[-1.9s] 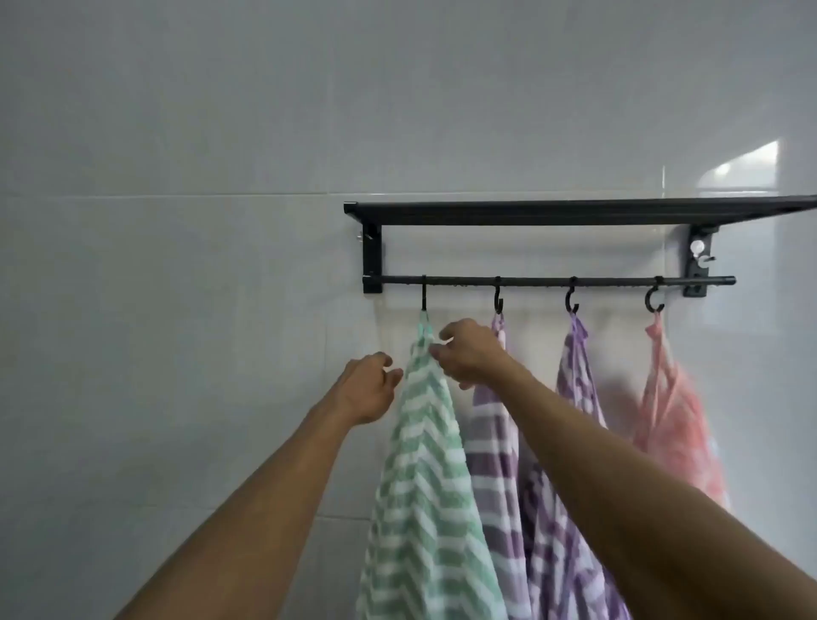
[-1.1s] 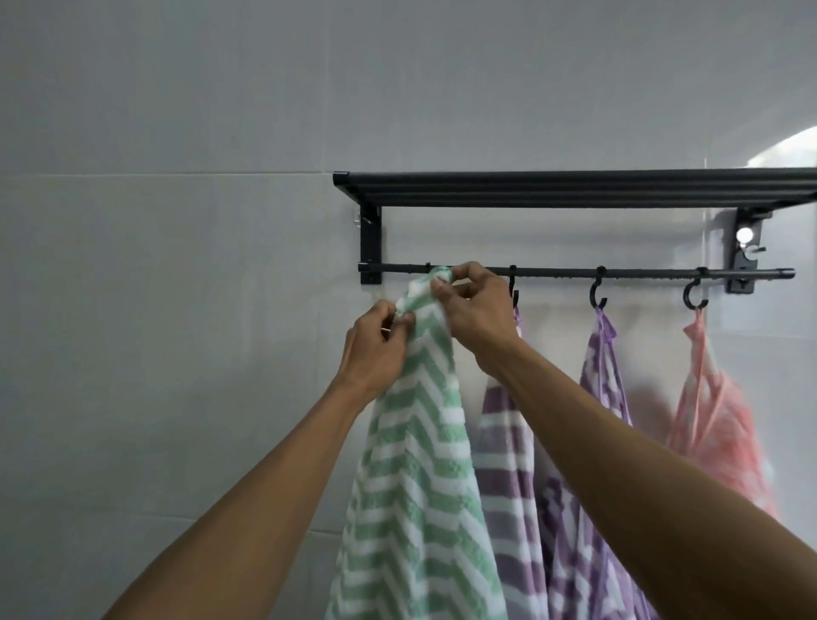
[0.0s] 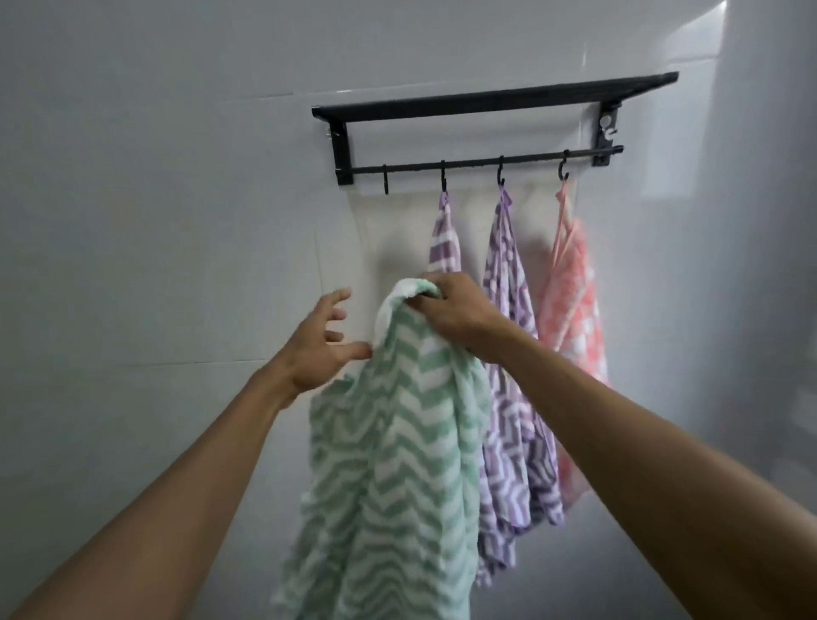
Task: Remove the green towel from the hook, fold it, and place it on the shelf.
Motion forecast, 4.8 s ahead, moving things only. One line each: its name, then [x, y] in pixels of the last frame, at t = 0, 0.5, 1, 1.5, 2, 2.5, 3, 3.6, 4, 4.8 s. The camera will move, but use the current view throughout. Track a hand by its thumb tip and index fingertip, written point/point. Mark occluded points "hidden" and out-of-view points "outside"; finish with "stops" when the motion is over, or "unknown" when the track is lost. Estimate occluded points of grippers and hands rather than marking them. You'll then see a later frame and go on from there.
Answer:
green and white chevron towel: [396, 467] [507, 467] [680, 416] [625, 382] [547, 387] [481, 397] [508, 411] [520, 415] [537, 426] [528, 400]
left hand: [375, 343]/[356, 302] [422, 284]/[416, 310] [620, 284]/[627, 284] [558, 308]/[538, 301] [505, 284]/[490, 278] [374, 267]/[378, 254] [452, 282]/[458, 282] [484, 286]/[479, 291] [518, 323]/[500, 285] [464, 304]/[452, 319]
right hand: [408, 296]/[411, 310] [544, 382]/[555, 368] [629, 271]/[639, 273] [623, 220]/[626, 230] [520, 267]/[523, 270] [527, 302]/[539, 311] [511, 329]/[526, 330] [515, 306]/[525, 304] [548, 292]/[547, 306] [584, 274]/[579, 266]

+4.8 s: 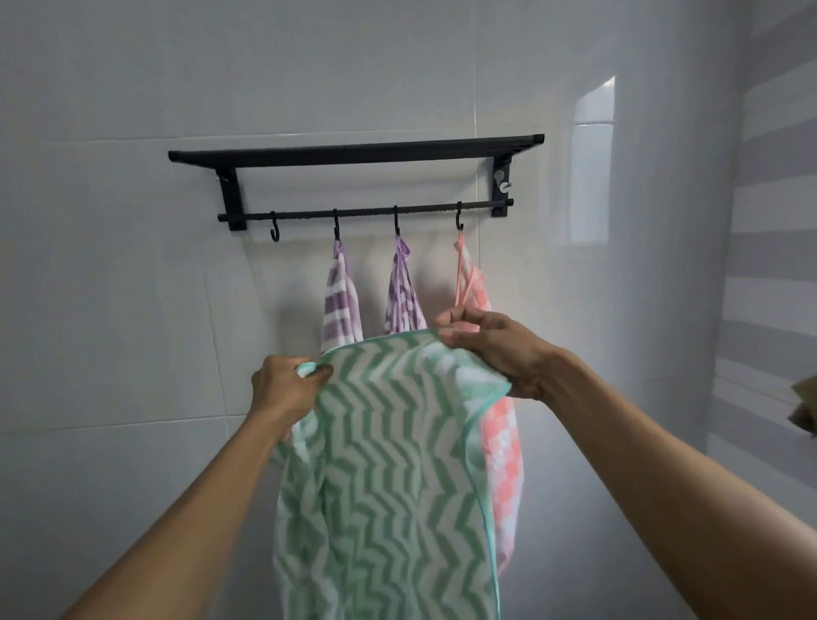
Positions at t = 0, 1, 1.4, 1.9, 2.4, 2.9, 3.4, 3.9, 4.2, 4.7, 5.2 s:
green and white chevron towel: [389, 479] [369, 487] [385, 480] [395, 483] [396, 480] [349, 480] [273, 504] [254, 480] [274, 490] [345, 479] [380, 477]
left hand: [330, 366]/[317, 383] [339, 345]/[344, 351] [342, 343]/[355, 348] [342, 359]/[356, 360] [334, 349]/[351, 351] [284, 343]/[288, 334] [250, 339]/[254, 333] [195, 309]/[198, 304] [151, 339]/[151, 342] [191, 334]/[194, 348] [219, 322]/[214, 336]
right hand: [438, 337]/[433, 328] [351, 356]/[366, 363] [339, 330]/[351, 364] [342, 370]/[353, 368] [345, 359]/[361, 361] [375, 416]/[385, 425] [362, 445]/[368, 438] [361, 460]/[361, 454] [387, 360]/[394, 372] [427, 324]/[434, 329] [470, 281]/[467, 307]

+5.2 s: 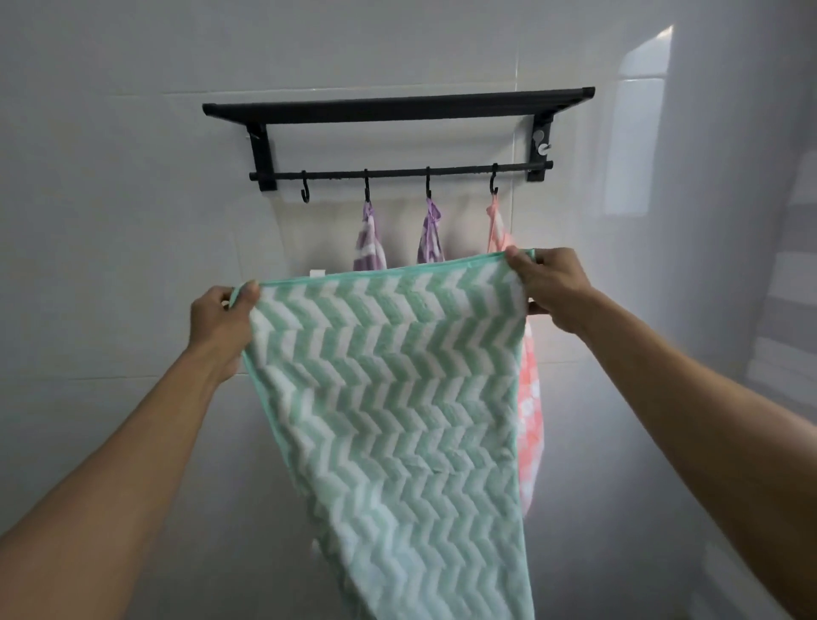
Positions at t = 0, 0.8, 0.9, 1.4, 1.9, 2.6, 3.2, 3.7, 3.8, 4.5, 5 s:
green and white chevron towel: [408, 435] [393, 465] [384, 454] [400, 496] [420, 465] [419, 473] [410, 496] [407, 481] [410, 470] [411, 497] [396, 444]
left hand: [255, 279]/[250, 293] [305, 354]/[304, 369] [302, 338]/[299, 360] [313, 412]/[313, 415] [307, 355]/[321, 351] [322, 390]/[329, 382] [297, 364]/[278, 376] [299, 332]/[268, 325] [302, 326]/[270, 317] [309, 391]/[299, 355] [301, 317]/[288, 309]
right hand: [507, 245]/[502, 272] [500, 309]/[483, 336] [484, 362]/[469, 376] [488, 378]/[486, 389] [508, 332]/[486, 341] [500, 383]/[488, 385] [496, 343]/[495, 355] [502, 315]/[520, 321] [503, 311]/[525, 308] [509, 353]/[504, 329] [500, 295]/[506, 286]

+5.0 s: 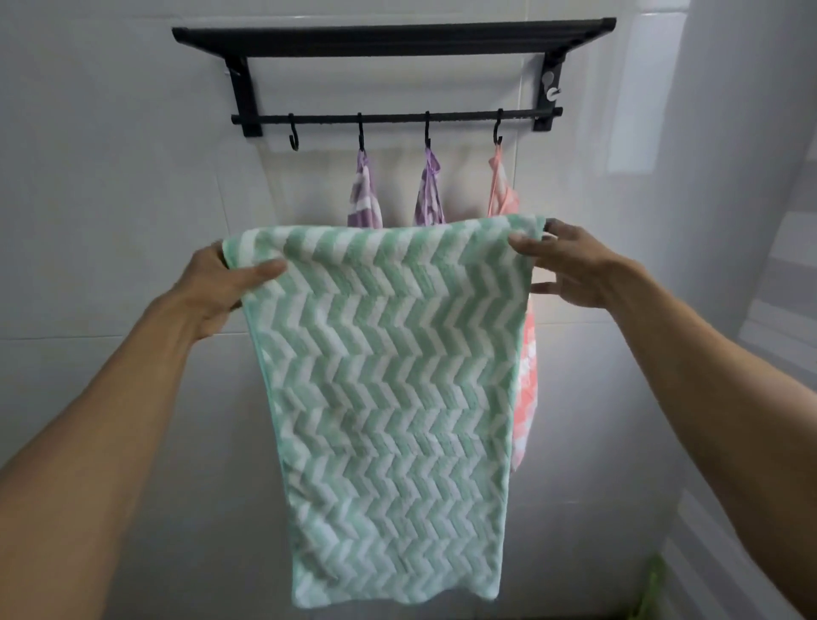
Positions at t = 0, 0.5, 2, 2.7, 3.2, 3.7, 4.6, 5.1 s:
green and white chevron towel: [393, 403] [399, 395] [397, 411] [370, 362] [381, 442] [380, 429] [362, 382] [352, 355]
left hand: [293, 273]/[280, 265] [304, 330]/[300, 336] [292, 338]/[276, 309] [267, 295]/[261, 281] [282, 360]/[280, 368] [288, 397]/[292, 376] unknown
right hand: [503, 252]/[508, 242] [488, 304]/[480, 324] [497, 301]/[496, 284] [501, 270]/[490, 266] [474, 350]/[454, 367] [474, 373]/[461, 378] unknown

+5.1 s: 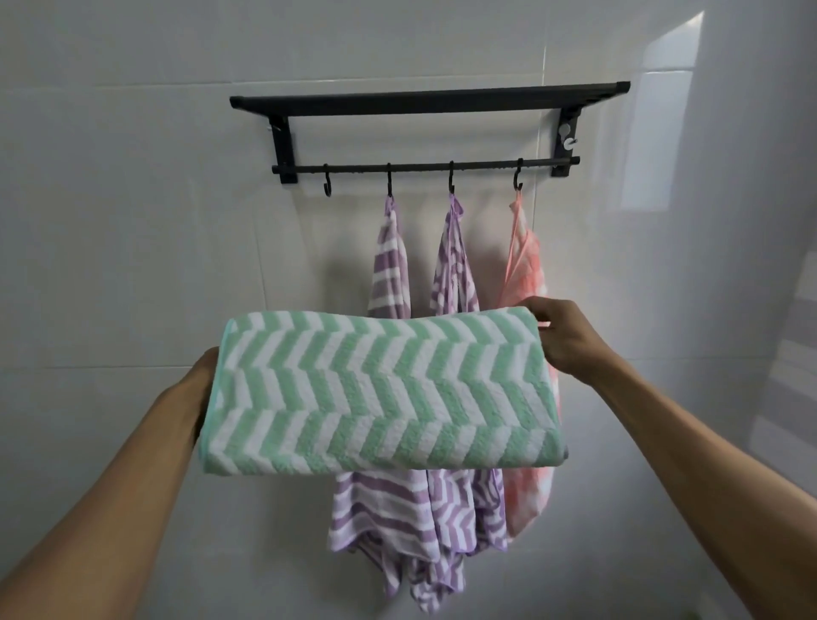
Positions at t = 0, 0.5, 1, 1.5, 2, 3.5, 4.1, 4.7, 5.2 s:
green and white chevron towel: [383, 394] [384, 391] [369, 422] [327, 430] [389, 447] [303, 34] [322, 72] [320, 72] [313, 68]
left hand: [251, 353]/[244, 365] [253, 370]/[246, 379] [279, 386]/[284, 405] [243, 357]/[253, 372] [266, 425]/[267, 424] outside/[135, 20] [226, 48]/[204, 74] [208, 93]/[208, 69] [221, 80]/[214, 85]
right hand: [509, 333]/[504, 325] [502, 340]/[482, 358] [482, 363]/[465, 385] [426, 453]/[437, 427] [536, 385]/[546, 422] outside/[463, 17] [412, 42]/[440, 55] [423, 62]/[432, 74] [426, 56]/[429, 71]

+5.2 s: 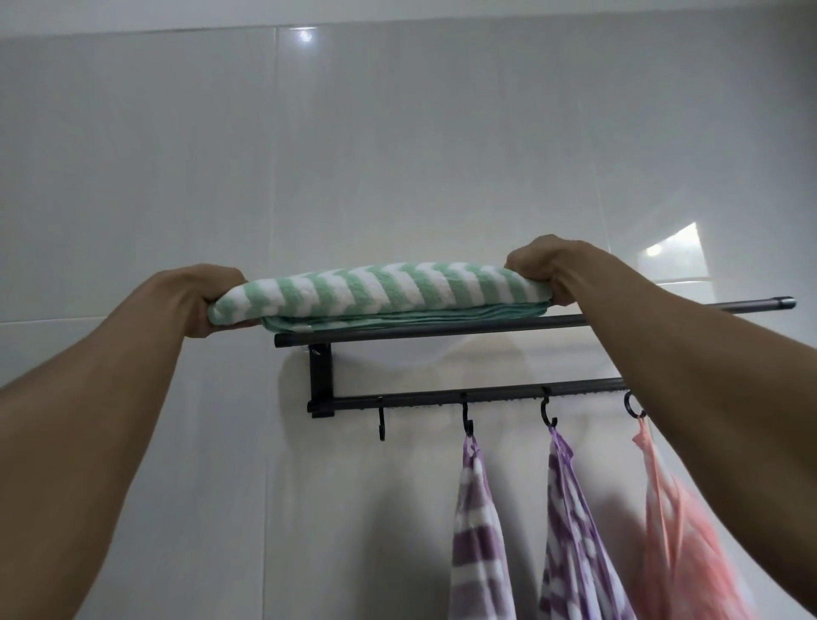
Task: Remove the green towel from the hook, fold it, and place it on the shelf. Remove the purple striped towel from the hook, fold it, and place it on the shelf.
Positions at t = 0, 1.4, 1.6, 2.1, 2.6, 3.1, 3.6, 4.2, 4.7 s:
purple and white striped towel: [479, 543] [479, 543] [479, 543] outside outside outside outside outside outside
left hand: [261, 311]/[252, 318] [415, 439]/[417, 475] [459, 555]/[458, 584] [467, 493]/[470, 516] [440, 441]/[451, 457] [409, 464]/[410, 468] outside outside outside
right hand: [513, 277]/[513, 291] [575, 453]/[560, 455] [576, 536]/[560, 543] [486, 495]/[487, 484] [510, 428]/[514, 438] [520, 596]/[502, 574] outside outside outside

